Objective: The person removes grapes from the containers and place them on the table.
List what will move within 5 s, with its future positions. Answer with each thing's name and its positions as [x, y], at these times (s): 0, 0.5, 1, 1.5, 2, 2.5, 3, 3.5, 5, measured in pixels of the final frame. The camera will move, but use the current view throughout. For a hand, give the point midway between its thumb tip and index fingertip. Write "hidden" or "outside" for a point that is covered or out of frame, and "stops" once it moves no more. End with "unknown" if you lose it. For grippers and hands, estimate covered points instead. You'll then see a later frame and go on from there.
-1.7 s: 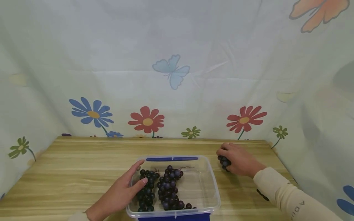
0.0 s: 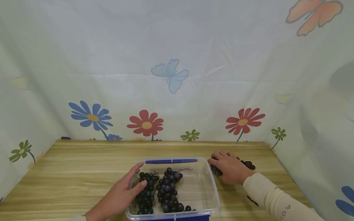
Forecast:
right hand: [209, 166] [205, 167] [202, 166] [202, 165] [204, 161] [202, 157] [195, 159] [183, 166] [166, 178]

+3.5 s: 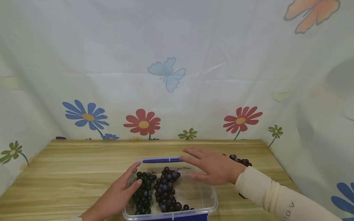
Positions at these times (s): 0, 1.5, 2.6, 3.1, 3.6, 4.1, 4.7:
right hand: [181, 165] [163, 177] [163, 180] [158, 182] [160, 181] [161, 184] [163, 184]

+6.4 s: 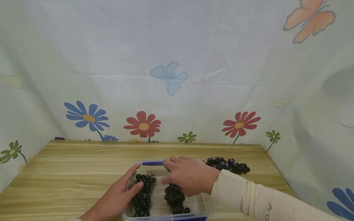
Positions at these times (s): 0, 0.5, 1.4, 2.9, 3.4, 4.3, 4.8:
bunch of dark purple grapes: [175, 197] [181, 193] [185, 183] [197, 168] [207, 160] [239, 154] [251, 154]
right hand: [169, 185] [174, 181] [178, 169] [196, 153] [208, 146] [235, 139] [246, 142]

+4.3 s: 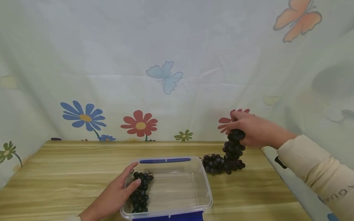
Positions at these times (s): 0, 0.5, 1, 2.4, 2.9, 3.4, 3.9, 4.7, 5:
bunch of dark purple grapes: [234, 150] [245, 150] [251, 154] [251, 164] [250, 165] [249, 167] [246, 169] [243, 170] [242, 171]
right hand: [230, 136] [240, 138] [249, 143] [246, 153] [244, 155] [242, 158] [239, 158] [234, 161] [232, 161]

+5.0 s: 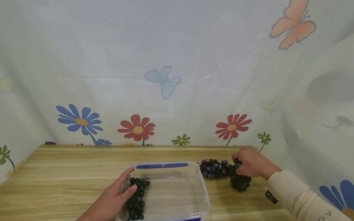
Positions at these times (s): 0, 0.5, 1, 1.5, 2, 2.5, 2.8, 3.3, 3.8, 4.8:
bunch of dark purple grapes: [240, 176] [238, 178] [235, 179] [234, 181] [231, 184] [228, 186] [225, 186] stops
right hand: [230, 166] [227, 167] [223, 167] [220, 169] [218, 172] [213, 177] [210, 180] [202, 185] [200, 186] [203, 187]

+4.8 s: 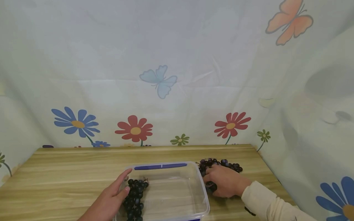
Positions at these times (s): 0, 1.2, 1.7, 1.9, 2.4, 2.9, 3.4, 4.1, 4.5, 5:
right hand: [203, 187] [202, 187] [202, 180] [200, 175] [191, 170] [178, 173] [162, 176] [138, 185] [136, 191] [141, 190]

